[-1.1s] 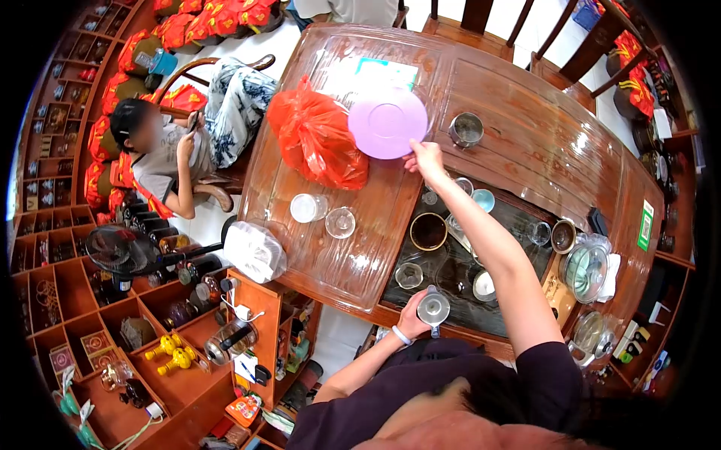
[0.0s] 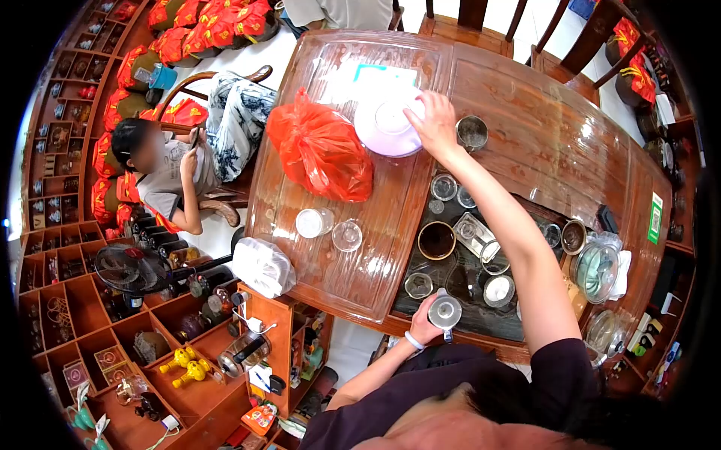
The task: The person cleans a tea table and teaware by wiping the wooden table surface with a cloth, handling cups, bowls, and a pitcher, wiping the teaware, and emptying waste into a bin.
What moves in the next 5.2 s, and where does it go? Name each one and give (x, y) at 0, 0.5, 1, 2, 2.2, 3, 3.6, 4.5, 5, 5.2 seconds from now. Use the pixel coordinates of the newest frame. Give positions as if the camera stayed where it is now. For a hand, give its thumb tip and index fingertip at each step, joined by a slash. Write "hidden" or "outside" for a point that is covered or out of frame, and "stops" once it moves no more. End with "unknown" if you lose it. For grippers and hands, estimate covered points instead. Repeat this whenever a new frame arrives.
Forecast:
small glass pitcher with handle: (445, 312) (446, 309) (447, 314) (443, 321) (440, 319) (454, 337) (457, 339) (469, 332) (438, 337) (430, 333)
dark glass cup: (471, 133) (461, 135) (452, 136) (452, 144) stops
white lidded tea bowl: (499, 290) (499, 290) (499, 290) (499, 290) (499, 290) (504, 307) (510, 305) (510, 305) (496, 301) (463, 290)
crumpled white wiping tissue: hidden hidden (526, 308) (526, 308) (526, 308) (526, 308) (524, 306) (536, 286) stops
left hand: (452, 321)/(439, 294) (453, 318)/(439, 291) (453, 323)/(441, 295) (449, 329)/(438, 304) (449, 331)/(433, 303) (458, 349)/(455, 342) (457, 352)/(459, 345) (469, 343)/(471, 336) (439, 348)/(441, 340) (431, 345)/(434, 336)
right hand: (404, 113)/(418, 106) (437, 106)/(459, 86) (436, 144)/(442, 110) (505, 308)/(524, 276) (488, 316)/(506, 278) (496, 321)/(513, 297) (524, 312)/(529, 304) (536, 295)/(538, 288) (489, 315)/(503, 289) (455, 307)/(465, 279)

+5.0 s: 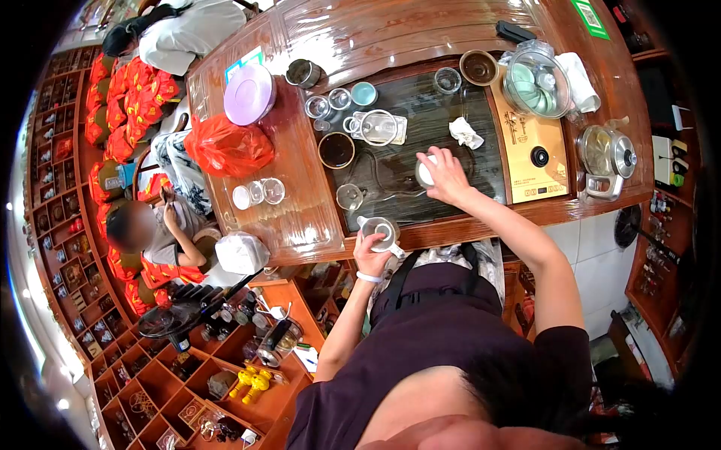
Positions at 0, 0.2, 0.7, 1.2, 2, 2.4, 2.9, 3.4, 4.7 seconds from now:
small glass pitcher with handle: (380, 234) (370, 233) (369, 228) (368, 228) (374, 225) (372, 226) (372, 226) (378, 225) (400, 219)
white lidded tea bowl: (429, 172) (388, 179) stops
crumpled white wiping tissue: (465, 133) (465, 133) (459, 129) (427, 145) (427, 179) (491, 148) (452, 110) (439, 140) (554, 250)
left hand: (390, 245)/(384, 235) (381, 245)/(375, 235) (383, 239)/(374, 229) (380, 239)/(373, 229) (383, 239)/(378, 229) (381, 237)/(376, 227) (382, 239)/(377, 227) (387, 239)/(383, 226) (405, 234)/(406, 224)
right hand: (432, 190)/(421, 155) (392, 199)/(377, 167) (467, 141)/(457, 132) (435, 150)/(428, 143) (431, 184)/(429, 180) (491, 151)/(493, 144) (451, 113)/(454, 113) (438, 129)/(437, 131) (561, 254)/(556, 245)

